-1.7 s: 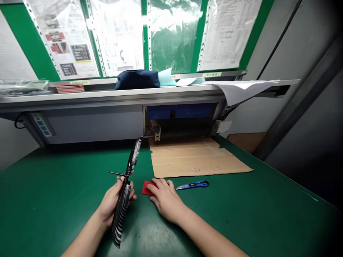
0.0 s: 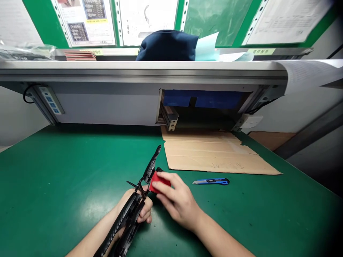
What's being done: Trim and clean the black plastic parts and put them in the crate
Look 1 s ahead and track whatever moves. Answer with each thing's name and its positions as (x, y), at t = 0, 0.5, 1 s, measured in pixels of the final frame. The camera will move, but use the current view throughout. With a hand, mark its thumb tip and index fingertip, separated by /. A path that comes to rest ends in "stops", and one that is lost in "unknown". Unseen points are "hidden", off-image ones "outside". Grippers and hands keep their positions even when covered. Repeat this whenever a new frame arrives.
red square pad: (159, 183) (157, 186) (166, 188)
right hand: (161, 196)/(151, 186) (161, 193)/(152, 185) (164, 187)/(162, 182)

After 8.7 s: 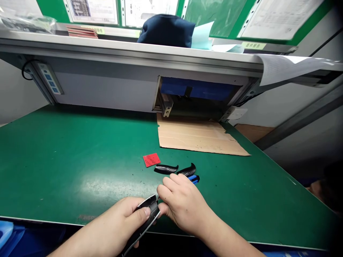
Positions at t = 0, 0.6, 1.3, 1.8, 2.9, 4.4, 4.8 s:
blue utility knife: (189, 180) (190, 184) (191, 189) (197, 190) hidden (189, 195) (189, 195)
left hand: (154, 207)/(156, 225) (150, 211)/(149, 229) (149, 199)/(153, 194) (149, 195)/(152, 186) (153, 200)/(155, 191) unknown
right hand: (157, 207)/(166, 200) (156, 219)/(170, 222) (154, 204)/(162, 198) (160, 204)/(165, 197) (163, 208)/(174, 218) unknown

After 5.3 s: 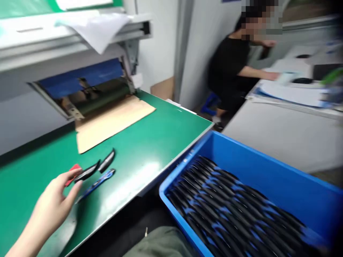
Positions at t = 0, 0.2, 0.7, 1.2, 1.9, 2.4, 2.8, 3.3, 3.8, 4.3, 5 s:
blue utility knife: (98, 183) (98, 183) (83, 191) (92, 186) (87, 179) (77, 209) (58, 213) (79, 186) (80, 189) (99, 170) (114, 155)
small curved black plastic shell: (88, 171) (88, 171) (72, 176) (85, 218) (85, 218) (62, 213) (35, 235) (27, 243) (22, 248) (29, 248) (47, 231)

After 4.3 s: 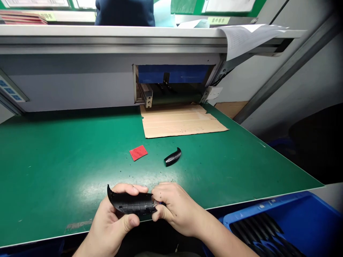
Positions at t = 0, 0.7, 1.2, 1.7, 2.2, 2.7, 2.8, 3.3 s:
blue utility knife: (183, 168) (184, 158) (178, 166) (169, 199) (182, 180) (186, 178) (186, 179) hidden
small curved black plastic shell: (132, 203) (125, 192) (135, 195) (138, 204) (123, 179) (122, 181) (123, 181) (125, 184)
small curved black plastic shell: (173, 157) (169, 160) (168, 161) (139, 181) (133, 191) (134, 196) (135, 197) (137, 202)
left hand: (137, 212)/(134, 193) (120, 183)/(124, 177) (137, 185)/(135, 177) (134, 184)/(134, 171) (129, 198)/(129, 178) (132, 208)/(130, 184) (134, 209)/(131, 185) (136, 216)/(135, 190)
right hand: (154, 215)/(164, 209) (169, 164)/(169, 159) (164, 163)/(165, 156) (150, 195)/(152, 194) (155, 213)/(154, 190) (153, 211)/(162, 197) (154, 211)/(162, 197) (157, 222)/(170, 211)

